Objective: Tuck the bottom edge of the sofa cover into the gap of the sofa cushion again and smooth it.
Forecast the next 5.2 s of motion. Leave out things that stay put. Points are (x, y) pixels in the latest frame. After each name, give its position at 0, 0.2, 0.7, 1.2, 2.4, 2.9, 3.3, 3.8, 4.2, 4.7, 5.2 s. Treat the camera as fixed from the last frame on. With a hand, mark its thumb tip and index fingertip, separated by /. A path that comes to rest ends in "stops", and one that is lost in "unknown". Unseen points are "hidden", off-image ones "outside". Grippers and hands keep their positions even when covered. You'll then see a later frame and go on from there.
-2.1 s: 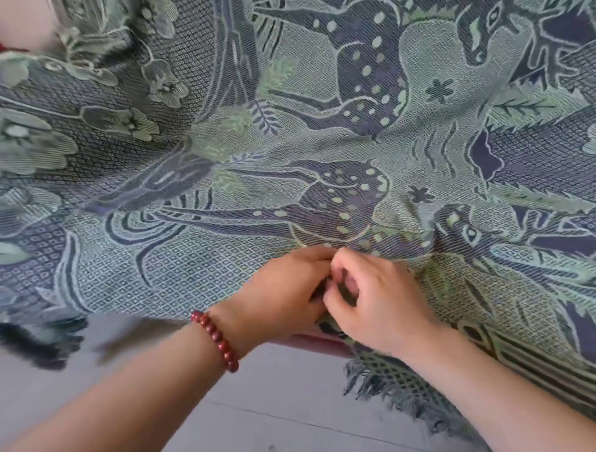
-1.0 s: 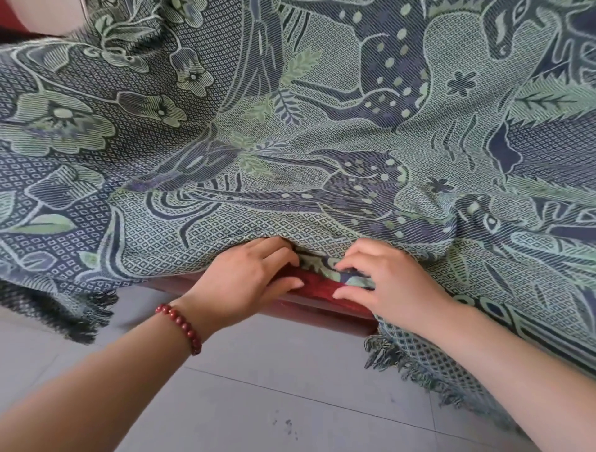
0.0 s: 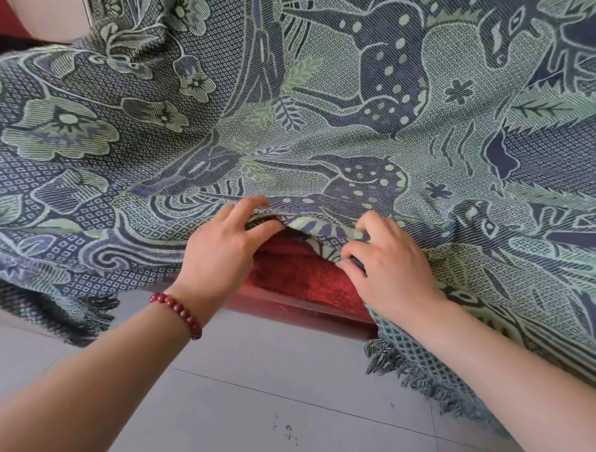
green and navy deer-patterned sofa cover: (345, 153) (345, 153) (341, 153) (340, 166) (310, 184) (299, 193) (300, 189) (288, 189) (293, 194) (296, 191) (277, 193)
left hand: (242, 241)/(273, 226) (268, 246)/(268, 222) (274, 258)/(273, 247) (302, 376)/(272, 361) (252, 341)/(239, 346) (221, 315)/(222, 302) (168, 340)/(218, 333) (198, 339)/(203, 337) (192, 382)/(183, 357) (123, 307)/(124, 318) (126, 300)/(131, 313)
right hand: (339, 267)/(354, 264) (336, 272)/(347, 273) (332, 265)/(319, 254) (302, 385)/(339, 367) (253, 354)/(275, 348) (246, 372)/(277, 357) (261, 376)/(282, 374) (269, 336)/(262, 333) (244, 375)/(236, 371) (229, 334)/(227, 329) (208, 349)/(211, 342)

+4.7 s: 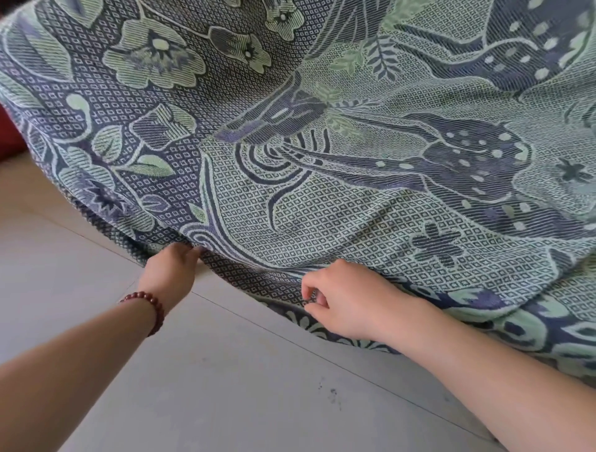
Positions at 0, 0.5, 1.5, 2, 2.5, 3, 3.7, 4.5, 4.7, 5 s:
green and navy deer-patterned sofa cover: (391, 149) (369, 149) (323, 146) (322, 143) (323, 148) (324, 160) (341, 153) (428, 117) (467, 117) outside
left hand: (195, 247)/(195, 257) (199, 241)/(203, 254) (213, 243)/(226, 235) (206, 243)/(202, 247) (192, 240)/(207, 242) (156, 300)/(148, 317) (249, 194)/(237, 207) (366, 182)/(365, 148) (457, 174)/(454, 144) outside
right hand: (301, 295)/(298, 289) (277, 304)/(279, 298) (246, 287)/(250, 277) (235, 284)/(251, 283) (224, 273)/(243, 271) (221, 267)/(234, 264) (252, 238)/(251, 231) (351, 211)/(376, 169) (456, 180)/(479, 139) outside

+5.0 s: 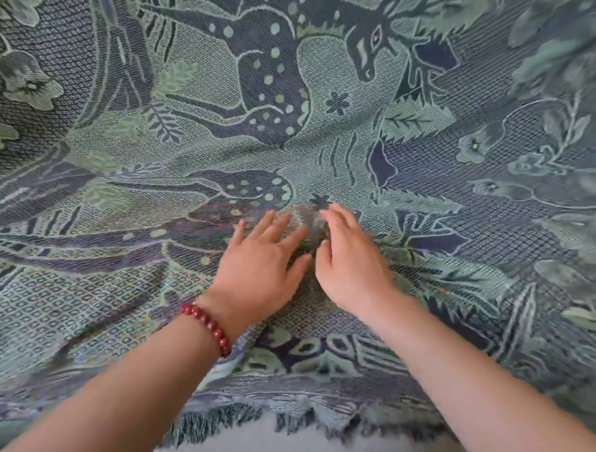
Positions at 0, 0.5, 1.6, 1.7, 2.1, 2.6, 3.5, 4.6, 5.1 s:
green and navy deer-patterned sofa cover: (293, 186) (352, 192) (413, 207) (417, 209) (435, 213) (437, 212) (481, 223) (467, 225) (471, 227)
left hand: (313, 251)/(308, 218) (385, 261)/(360, 225) (429, 287)/(427, 276) (454, 285)/(446, 263) (511, 312)/(490, 284) (506, 314)/(508, 304) outside/(553, 297) outside outside
right hand: (322, 239)/(320, 205) (373, 252)/(369, 221) (458, 248)/(454, 252) (470, 245)/(463, 246) (499, 262)/(495, 256) (511, 264)/(513, 271) (557, 259)/(572, 245) (590, 260)/outside outside

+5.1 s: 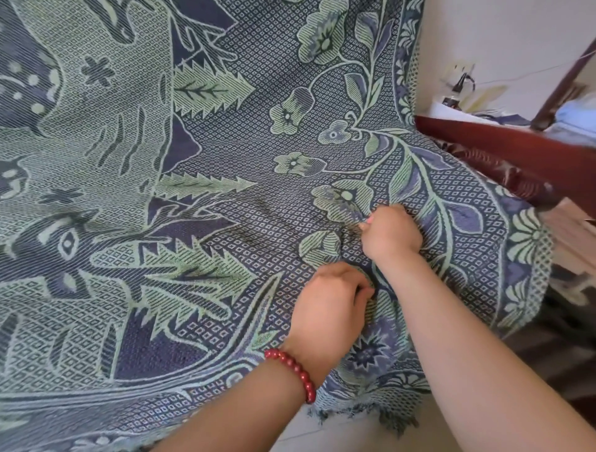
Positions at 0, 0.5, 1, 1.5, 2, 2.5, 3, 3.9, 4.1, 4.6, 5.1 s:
green and navy deer-patterned sofa cover: (210, 200) (228, 199) (229, 201) (236, 200) (246, 197) (245, 196) (246, 196) (250, 188) (251, 189) (257, 193) (241, 183)
left hand: (369, 283)/(372, 285) (410, 292)/(399, 283) (433, 293)/(393, 276) (404, 276)/(386, 270) (443, 279)/(431, 284) (442, 301)/(406, 291) (440, 297)/(435, 302) (430, 272)/(417, 251) (417, 261)/(409, 245) (386, 253)/(363, 215) (346, 243)/(327, 205)
right hand: (368, 225)/(376, 221) (398, 208)/(415, 209) (405, 211)/(415, 211) (412, 207)/(410, 201) (450, 196)/(432, 181) (416, 200)/(435, 185) (451, 207)/(443, 205) (445, 189)/(427, 182) (377, 185)/(372, 184) (384, 195)/(377, 192) (378, 211)/(377, 197)

